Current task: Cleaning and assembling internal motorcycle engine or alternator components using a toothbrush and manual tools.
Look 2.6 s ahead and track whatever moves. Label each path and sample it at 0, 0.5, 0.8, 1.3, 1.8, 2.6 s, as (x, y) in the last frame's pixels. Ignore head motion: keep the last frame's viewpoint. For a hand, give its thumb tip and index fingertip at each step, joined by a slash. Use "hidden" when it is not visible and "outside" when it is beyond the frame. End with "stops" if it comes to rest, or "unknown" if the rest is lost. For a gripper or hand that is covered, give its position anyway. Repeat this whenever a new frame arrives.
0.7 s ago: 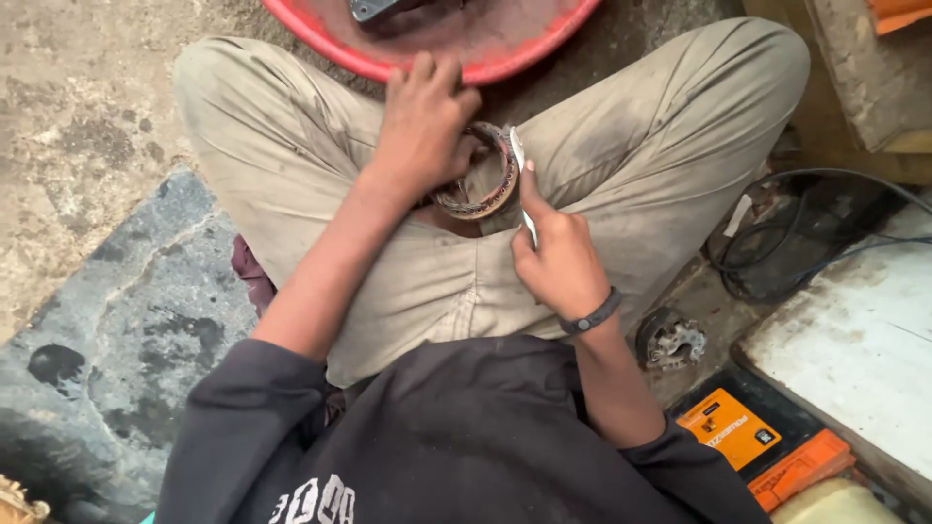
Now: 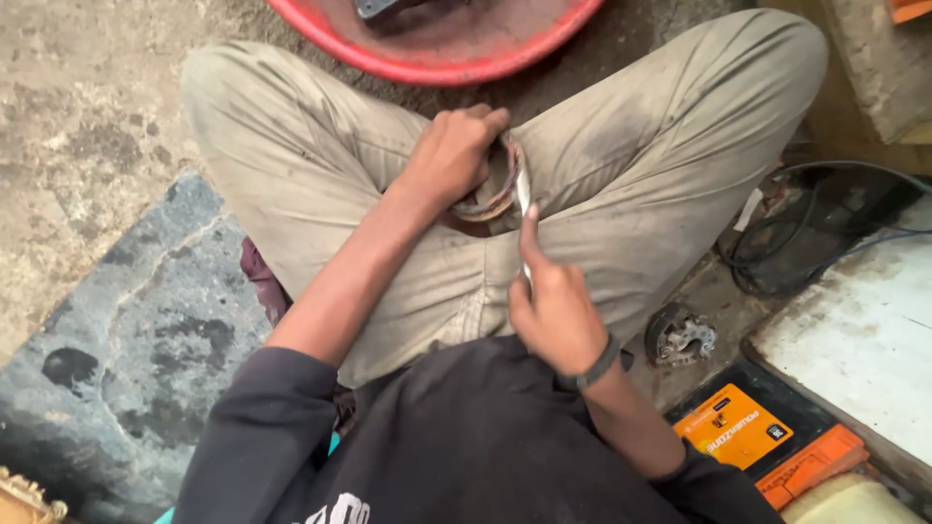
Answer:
ring-shaped stator with copper windings: (481, 176) (481, 182) (488, 164) (484, 173) (473, 183) (477, 196)
white toothbrush: (524, 215) (523, 190) (530, 189) (531, 221) (518, 227) (522, 233)
left hand: (477, 146)/(497, 124) (481, 150)/(499, 128) (481, 144)/(495, 125) (484, 146)/(486, 123) (498, 168)/(508, 148) (507, 168)/(497, 162)

